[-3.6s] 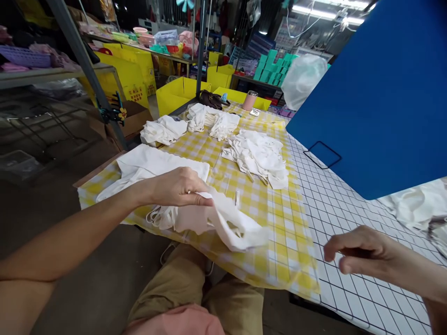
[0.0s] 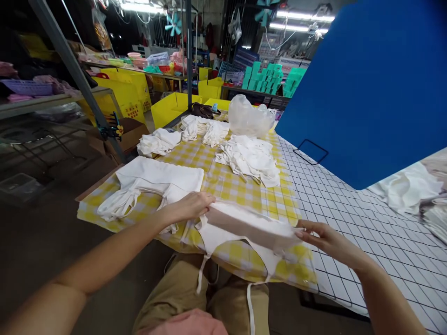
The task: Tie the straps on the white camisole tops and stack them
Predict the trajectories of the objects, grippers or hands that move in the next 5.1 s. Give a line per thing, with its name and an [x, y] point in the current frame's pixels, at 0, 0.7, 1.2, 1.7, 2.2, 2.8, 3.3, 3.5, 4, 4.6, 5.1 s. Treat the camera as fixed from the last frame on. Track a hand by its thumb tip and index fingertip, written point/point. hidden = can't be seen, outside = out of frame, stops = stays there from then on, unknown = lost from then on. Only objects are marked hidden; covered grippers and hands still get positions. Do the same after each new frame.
white camisole top: [248, 233] [250, 232] [252, 229] [247, 208] stops
left hand: [207, 207]/[209, 211] [215, 204]/[217, 186] [214, 198]/[212, 200] [224, 213]/[227, 200] [255, 236]/[259, 217] [283, 261]/[280, 233] [282, 260]/[280, 234] [282, 261]/[280, 234] [288, 259]/[289, 249] [289, 261]/[286, 267] [278, 257]/[270, 257]
right hand: [296, 230]/[300, 237] [283, 215]/[283, 218] [286, 219]/[290, 216] [275, 217]/[274, 207] [282, 286]/[284, 296] [330, 334]/outside outside/[380, 325] [417, 318]/[398, 325] [357, 283]/[349, 292] [293, 263]/[289, 272] [282, 262]/[276, 258]

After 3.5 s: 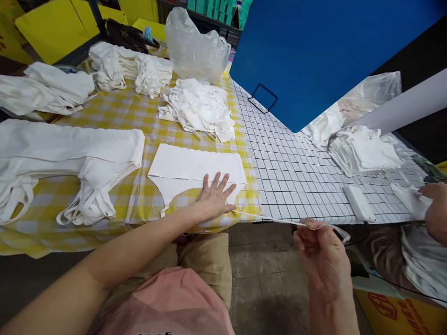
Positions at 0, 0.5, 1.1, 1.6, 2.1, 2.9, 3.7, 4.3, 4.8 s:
left hand: [236, 207]/[235, 185] [241, 205]/[242, 196] [240, 208]/[238, 213] [231, 208]/[223, 211] [220, 181]/[220, 181] [221, 176]/[222, 178] [220, 176]/[220, 179] [215, 184]/[219, 186] [196, 188]/[208, 179]
right hand: [324, 224]/[311, 231] [289, 212]/[283, 219] [243, 209]/[240, 217] [234, 211]/[230, 209] [232, 179]/[228, 182] [230, 177]/[227, 183] [227, 175]/[224, 180] [251, 200]/[250, 199] [214, 242]/[214, 236]

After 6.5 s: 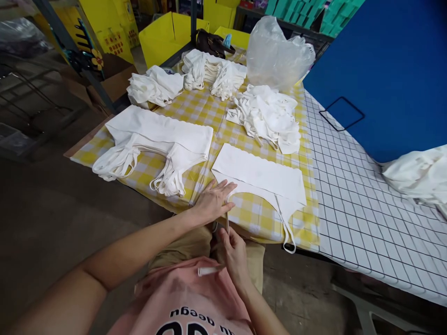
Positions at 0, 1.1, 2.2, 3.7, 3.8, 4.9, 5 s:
left hand: [233, 204]/[237, 186] [228, 197]/[237, 186] [271, 199]/[268, 204] [241, 174]/[241, 176] [241, 174]/[241, 176] [233, 176]/[238, 181] [232, 176]/[238, 182]
right hand: [221, 229]/[218, 236] [316, 297]/[303, 292] [265, 199]/[264, 216] [250, 175]/[245, 178] [250, 174]/[245, 177] [233, 229]/[235, 220] [229, 231]/[233, 220]

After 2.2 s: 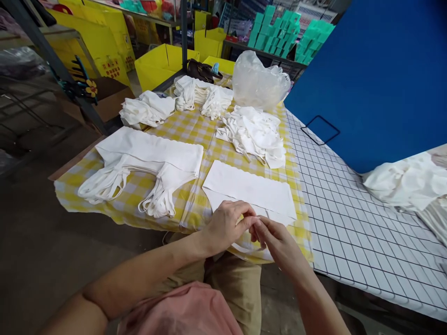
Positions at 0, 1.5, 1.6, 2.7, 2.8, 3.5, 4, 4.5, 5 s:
white camisole top: [249, 193] [251, 192] [251, 193] [251, 193] [251, 193] [249, 191] [249, 192] [284, 153] [249, 213]
left hand: [258, 217]/[257, 222] [232, 190]/[232, 191] [232, 190]/[232, 192] [223, 193]/[229, 198] [223, 193]/[229, 198] [214, 170]/[216, 163] [216, 169]/[215, 167] [233, 131]/[230, 131] [197, 213]/[202, 219]
right hand: [253, 218]/[253, 235] [241, 190]/[236, 194] [240, 189]/[236, 193] [224, 251]/[226, 239] [220, 252]/[225, 239] [289, 205]/[286, 198] [284, 192]/[289, 192] [342, 171]/[345, 171] [299, 250]/[291, 249]

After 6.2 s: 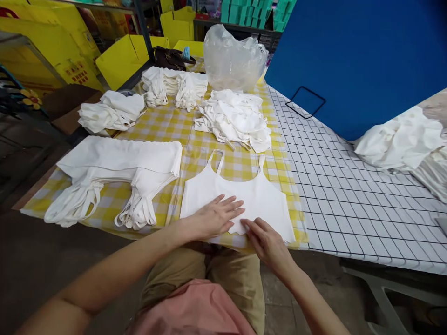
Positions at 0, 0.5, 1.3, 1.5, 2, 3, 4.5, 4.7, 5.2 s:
white camisole top: [237, 205] [237, 205] [237, 205] [236, 205] [238, 208] [233, 202] [233, 198] [237, 182] [260, 137]
left hand: [230, 223]/[243, 212] [231, 227]/[245, 214] [175, 212]/[190, 213] [179, 211]/[189, 214] [182, 218]/[184, 220] [194, 169]/[189, 178] [192, 171]/[191, 175] [195, 158]/[195, 163] [196, 108]/[195, 111]
right hand: [251, 231]/[240, 224] [256, 232]/[245, 234] [299, 232]/[283, 221] [292, 231]/[279, 223] [297, 227]/[282, 223] [275, 185]/[282, 195] [277, 181]/[280, 188] [285, 171]/[285, 176] [338, 119]/[335, 128]

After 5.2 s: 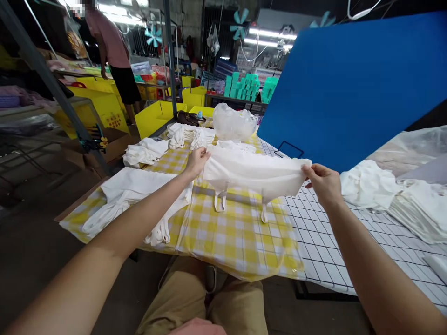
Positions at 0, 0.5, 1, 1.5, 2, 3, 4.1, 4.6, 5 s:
white camisole top: [254, 174] [256, 151] [224, 142] [127, 169] [151, 184] stops
white camisole top: hidden hidden hidden hidden hidden [241, 163] [227, 205] [267, 191] hidden
left hand: [211, 154]/[210, 155] [205, 128]/[205, 131] [164, 114]/[160, 121] [80, 131]/[81, 138] [122, 168]/[123, 172] [156, 181]/[158, 167] [211, 204]/[214, 199] [240, 207]/[240, 192] [227, 188]/[234, 186]
right hand: [300, 166]/[302, 171] [311, 138]/[311, 144] [284, 122]/[288, 132] [187, 149]/[192, 160] [191, 178]/[193, 184] [237, 167]/[240, 164] [235, 211]/[234, 215] [275, 184]/[265, 185] unknown

